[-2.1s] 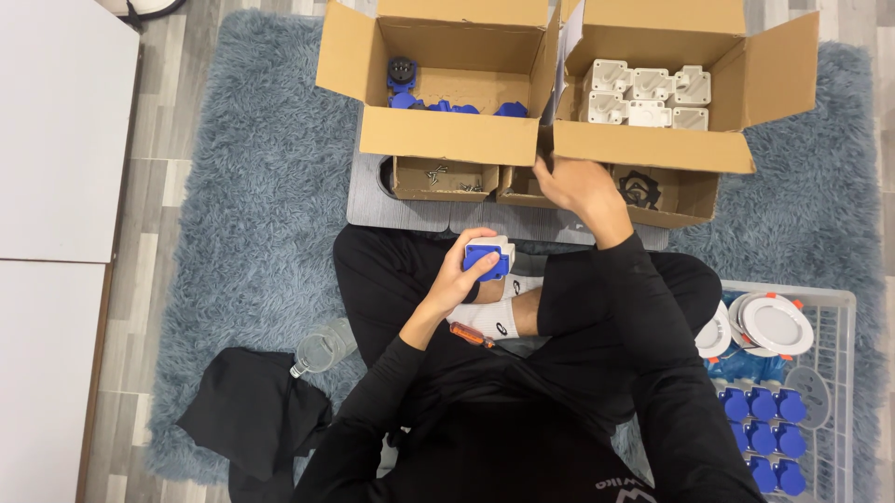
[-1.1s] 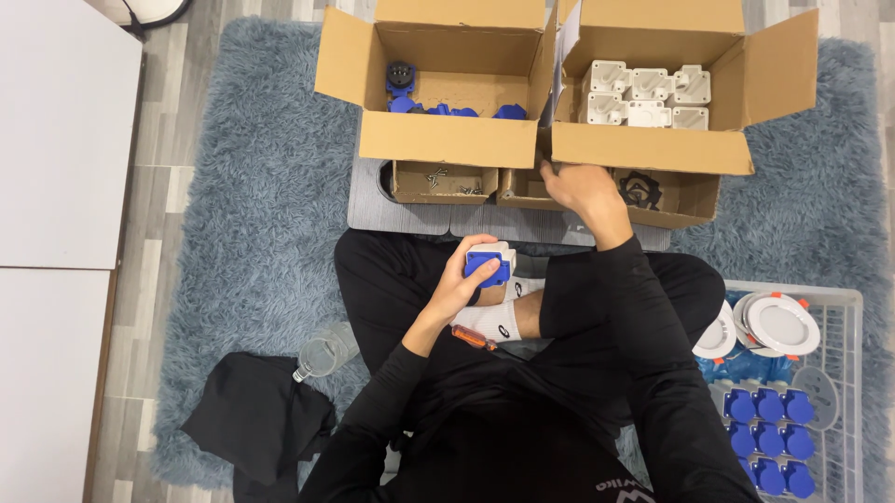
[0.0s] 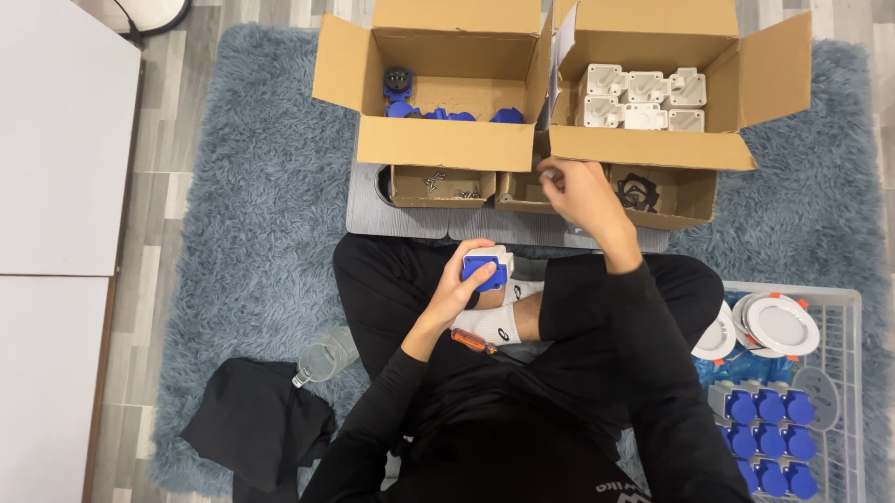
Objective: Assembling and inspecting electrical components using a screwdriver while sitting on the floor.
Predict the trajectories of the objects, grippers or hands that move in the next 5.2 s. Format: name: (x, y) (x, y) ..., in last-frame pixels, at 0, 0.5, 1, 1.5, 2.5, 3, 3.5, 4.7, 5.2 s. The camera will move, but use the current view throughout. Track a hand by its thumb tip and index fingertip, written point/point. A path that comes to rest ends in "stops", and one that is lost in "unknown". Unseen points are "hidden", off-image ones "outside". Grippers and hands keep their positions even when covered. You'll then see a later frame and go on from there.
blue and white socket assembly: (485, 268) (487, 264) (484, 263) (484, 262) (487, 266) (490, 266) (497, 269) (502, 275) (501, 275)
small white round cap: (548, 175) (551, 226) (516, 263) (514, 265) (517, 266) (516, 265) hidden hidden hidden
left hand: (496, 267)/(494, 244) (496, 262)/(494, 239) (493, 259)/(492, 238) (493, 259)/(490, 237) (500, 264)/(496, 240) (501, 266)/(497, 242) (517, 278)/(503, 245) stops
right hand: (547, 182)/(541, 172) (546, 234)/(543, 214) (519, 270)/(517, 254) (520, 272)/(519, 260) (520, 273)/(518, 259) (520, 271)/(519, 258) (522, 261)/(518, 258) (531, 254)/(525, 290) (529, 263)/(515, 276)

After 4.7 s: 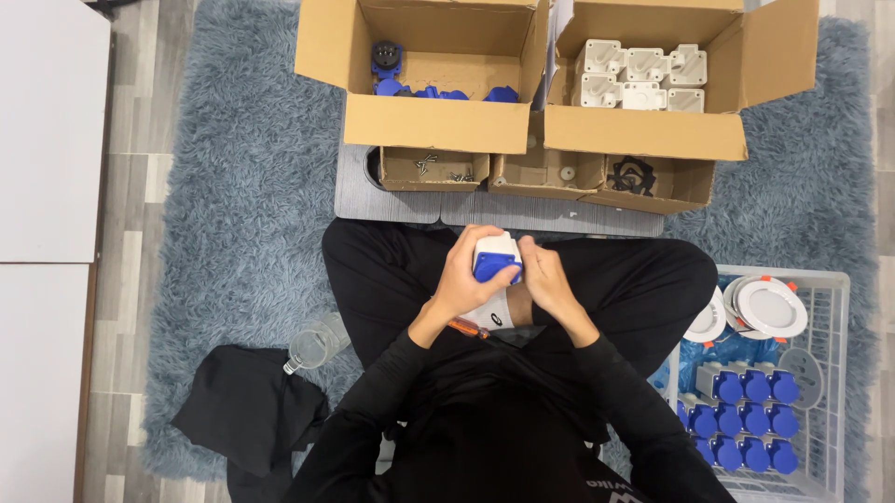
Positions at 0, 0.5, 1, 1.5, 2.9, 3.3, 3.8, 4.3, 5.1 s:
blue and white socket assembly: (496, 260) (495, 260) (480, 239) (499, 231) (505, 219) stops
orange-handled screwdriver: (471, 328) (471, 328) (471, 328) (463, 330) (553, 193) (504, 179) (541, 170) (559, 171) (567, 174)
left hand: (519, 270)/(502, 234) (516, 268)/(499, 234) (512, 269)/(483, 214) (512, 250)/(500, 206) (523, 237)/(496, 201) (502, 242)/(473, 208) (455, 185)/(434, 160) (450, 177)/(450, 170) (456, 180)/(451, 176)
right hand: (526, 238)/(520, 274) (524, 247)/(509, 260) (491, 290)/(496, 290) (471, 342)/(468, 322) (584, 203)/(608, 189) (510, 186)/(523, 167) (579, 173)/(586, 150) (615, 172)/(621, 153) (624, 175)/(632, 156)

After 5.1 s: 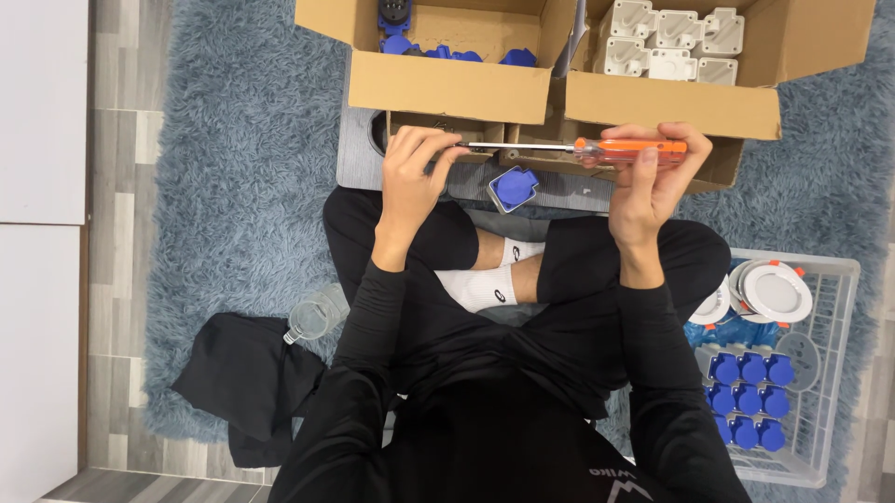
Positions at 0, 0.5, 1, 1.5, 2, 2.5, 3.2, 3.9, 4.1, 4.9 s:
orange-handled screwdriver: (594, 148) (627, 143) (632, 126) (611, 120) (589, 124) (569, 118) (567, 123) (563, 127) (564, 128) (565, 134)
small metal screw: (463, 144) (484, 169) (529, 168) (529, 172) (532, 177) hidden hidden hidden hidden hidden
left hand: (465, 145)/(460, 140) (487, 180)/(482, 164) (527, 216)/(516, 182) (519, 211)/(512, 179) (514, 215)/(514, 180) (530, 214)/(523, 177) stops
right hand: (654, 150)/(664, 128) (651, 146)/(722, 89) (640, 125)/(710, 71) (617, 118)/(667, 57) (590, 129)/(618, 63) (552, 125)/(581, 57) (557, 144)/(571, 64) (562, 146)/(560, 68) (541, 136)/(560, 76) (553, 143)/(562, 81)

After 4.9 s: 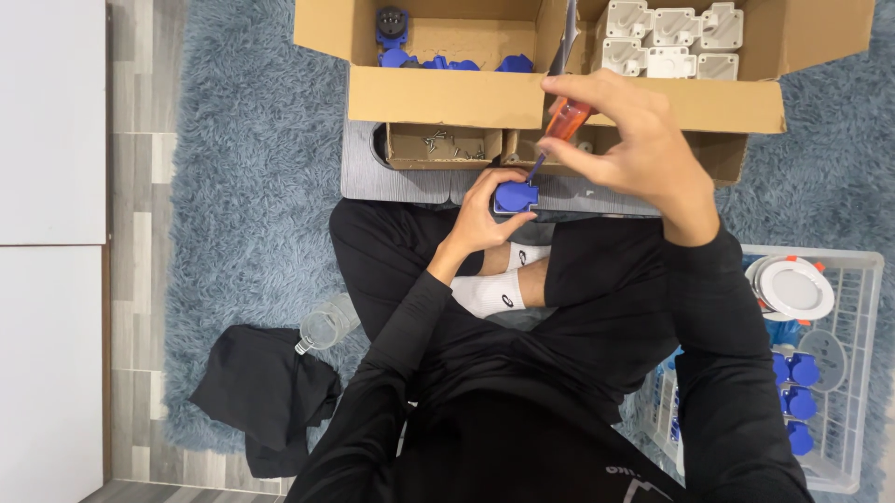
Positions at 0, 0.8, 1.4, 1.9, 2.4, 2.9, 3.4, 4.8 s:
right hand: (546, 142)/(549, 82) (546, 146)/(549, 87) (568, 161)/(545, 82) (527, 138)/(550, 82) (570, 166)/(544, 81) (526, 143)/(546, 86) (563, 165)/(543, 91) (525, 141)/(557, 83)

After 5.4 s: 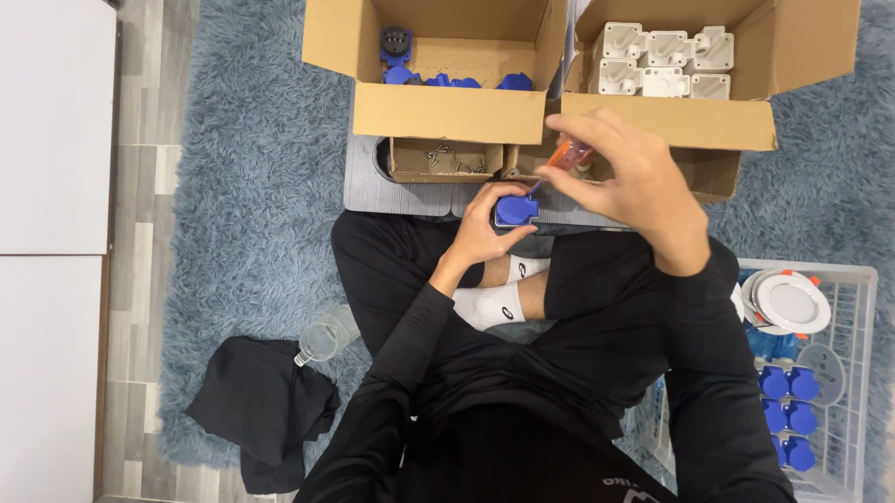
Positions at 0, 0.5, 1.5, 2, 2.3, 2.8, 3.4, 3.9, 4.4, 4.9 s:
orange-handled screwdriver: (561, 159) (561, 173) (540, 155) (513, 159) (520, 156) (547, 158) (579, 175) (584, 178) (586, 183) (585, 185)
small metal screw: hidden hidden hidden hidden hidden (444, 153) (451, 168) (459, 173) (455, 180) (460, 188)
left hand: (532, 230)/(523, 195) (536, 229)/(525, 194) (538, 237)/(528, 197) (541, 250)/(526, 197) (528, 251)/(519, 197) (535, 231)/(505, 189) (453, 179)/(451, 149) (453, 178)/(454, 167) (450, 181)/(443, 178) (452, 189)/(444, 186)
right hand: (547, 166)/(551, 118) (574, 181)/(543, 131) (545, 161)/(573, 127) (512, 165)/(527, 141) (524, 161)/(539, 137) (562, 163)/(593, 141) (621, 175)/(656, 156) (626, 177)/(659, 158) (630, 182)/(661, 163) (627, 187)/(664, 162)

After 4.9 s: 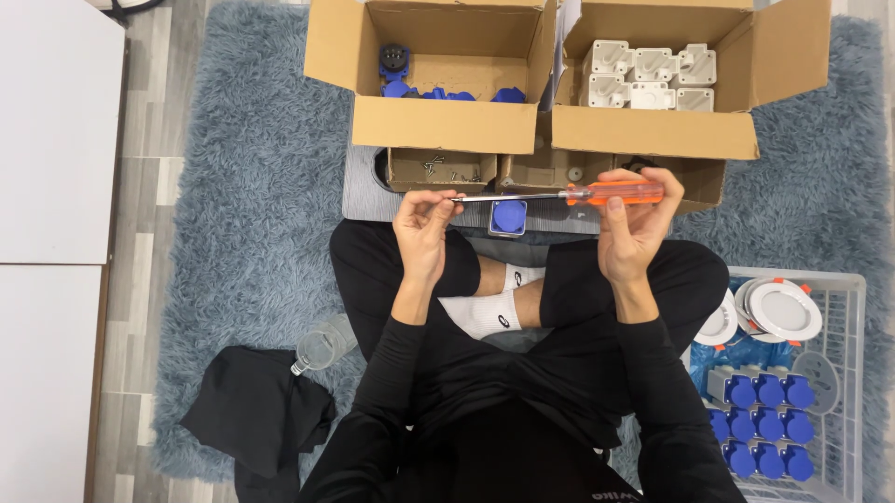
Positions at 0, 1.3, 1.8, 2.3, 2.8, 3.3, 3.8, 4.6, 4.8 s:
orange-handled screwdriver: (576, 194) (618, 152) (582, 154) (572, 152) (567, 161) stops
small metal screw: (456, 198) (540, 198) (528, 193) (526, 196) (526, 197) hidden hidden hidden hidden
left hand: (448, 200)/(440, 197) (533, 240)/(512, 197) (526, 234)/(511, 201) stops
right hand: (616, 195)/(651, 171) (628, 145)/(670, 97) (583, 156)/(603, 101) (544, 154)/(582, 98) (573, 174)/(572, 109) (540, 160)/(578, 107) (554, 174)/(565, 114) (571, 184)/(563, 116) (551, 174)/(561, 115)

